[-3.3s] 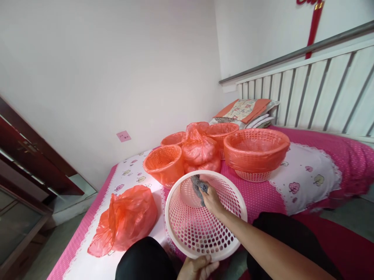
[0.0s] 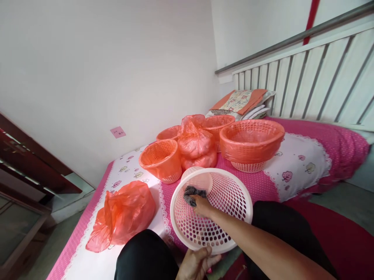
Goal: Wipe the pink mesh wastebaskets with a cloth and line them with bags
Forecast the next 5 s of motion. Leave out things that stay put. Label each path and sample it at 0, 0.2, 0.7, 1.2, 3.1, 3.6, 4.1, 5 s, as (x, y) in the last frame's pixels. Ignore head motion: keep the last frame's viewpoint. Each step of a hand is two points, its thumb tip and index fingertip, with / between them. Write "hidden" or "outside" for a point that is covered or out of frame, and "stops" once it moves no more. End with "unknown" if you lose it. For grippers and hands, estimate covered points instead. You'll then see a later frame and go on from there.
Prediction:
pale pink mesh wastebasket: (209, 208) (208, 207) (199, 202) (197, 201) (205, 205) (198, 202) (193, 200) (198, 206)
grey cleaning cloth: (192, 204) (191, 207) (188, 217) (189, 240) hidden (189, 233) (200, 244) (190, 187)
left hand: (213, 247)/(209, 232) (212, 247)/(207, 230) (205, 242)/(199, 223) (204, 247)/(200, 228) (208, 250)/(201, 225) (195, 232)/(195, 223) (194, 233)/(193, 222) (201, 240)/(201, 238)

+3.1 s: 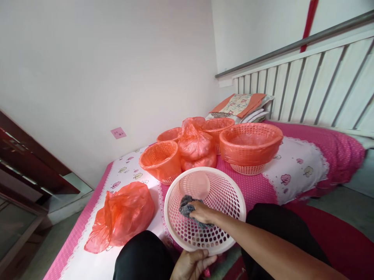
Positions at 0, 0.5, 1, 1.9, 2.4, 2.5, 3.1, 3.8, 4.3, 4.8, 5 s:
pale pink mesh wastebasket: (204, 207) (198, 204) (193, 201) (197, 207) (201, 209) (200, 207) (197, 202) (195, 200) (202, 203) (201, 201) (200, 197)
grey cleaning cloth: hidden (189, 235) (199, 245) (190, 189) (192, 202) (191, 202) (193, 224) (195, 196) (190, 190) (192, 208) (204, 219)
left hand: (207, 251)/(200, 227) (195, 234)/(194, 225) (194, 234)/(192, 223) (200, 241)/(200, 239) (203, 244)/(201, 240) (202, 244)/(200, 240) (200, 239)/(197, 225) (201, 233)/(199, 235) (203, 240)/(201, 241) (203, 239)/(201, 237) (201, 234)/(197, 232)

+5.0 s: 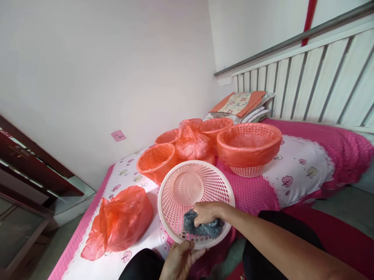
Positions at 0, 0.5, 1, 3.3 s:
grey cleaning cloth: (200, 226) (193, 224) (191, 200) (204, 169)
left hand: (196, 241)/(192, 240) (200, 241)/(196, 234) (194, 231)/(191, 223) unknown
right hand: (198, 227)/(197, 222) (186, 216)/(182, 219) (188, 186)/(185, 188) (202, 174)/(200, 166)

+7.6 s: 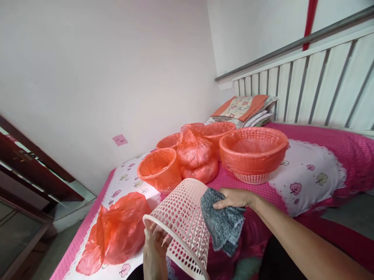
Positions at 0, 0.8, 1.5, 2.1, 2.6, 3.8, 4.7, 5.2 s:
pale pink mesh wastebasket: (181, 222) (185, 202) (185, 202) (185, 202) (185, 202) (185, 202) (186, 208) (184, 208)
grey cleaning cloth: (222, 221) (218, 231) (214, 242) (195, 222) (203, 232) (207, 246) (221, 178) (220, 181)
left hand: (149, 223)/(159, 219) (176, 216)/(167, 203) (197, 220)/(195, 214) (183, 217)/(180, 209) (192, 231)/(184, 218) (188, 228)/(187, 219) (177, 221)/(176, 219) (175, 224)/(169, 217)

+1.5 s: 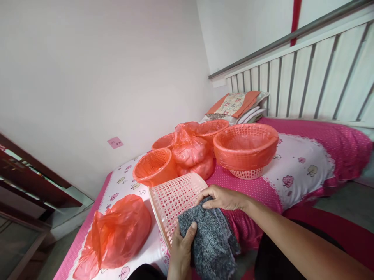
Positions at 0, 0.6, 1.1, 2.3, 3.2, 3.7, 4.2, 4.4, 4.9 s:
pale pink mesh wastebasket: (176, 205) (176, 205) (176, 205) (176, 205) (180, 208) (179, 208) (172, 196) stops
grey cleaning cloth: (209, 240) (189, 222) (197, 231) (202, 245) (215, 176) (214, 180) (195, 228) (193, 232) (199, 194)
left hand: (192, 219)/(191, 214) (178, 217)/(175, 210) (187, 231)/(179, 218) (182, 228)/(182, 219) (172, 222)/(172, 219) (171, 225)/(166, 218) (189, 236)/(186, 221) (192, 238)/(189, 230) (163, 225)/(153, 217)
right hand: (202, 209)/(195, 207) (194, 206)/(200, 203) (194, 196)/(198, 197) (198, 221)/(208, 223) (215, 168)/(214, 167) (212, 166)/(213, 168) (194, 202)/(187, 201) (200, 212)/(186, 202) (202, 187)/(197, 183)

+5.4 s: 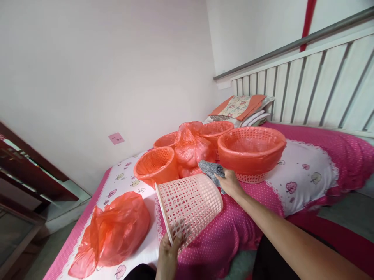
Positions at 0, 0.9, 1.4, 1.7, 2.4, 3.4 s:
pale pink mesh wastebasket: (188, 208) (188, 214) (187, 217) (190, 220) hidden (188, 214)
grey cleaning cloth: (204, 189) (204, 180) (191, 184) (178, 198) (174, 214) (205, 183)
left hand: (182, 230)/(183, 223) (188, 234)/(185, 228) (193, 245)/(190, 236) (199, 254)/(196, 245) unknown

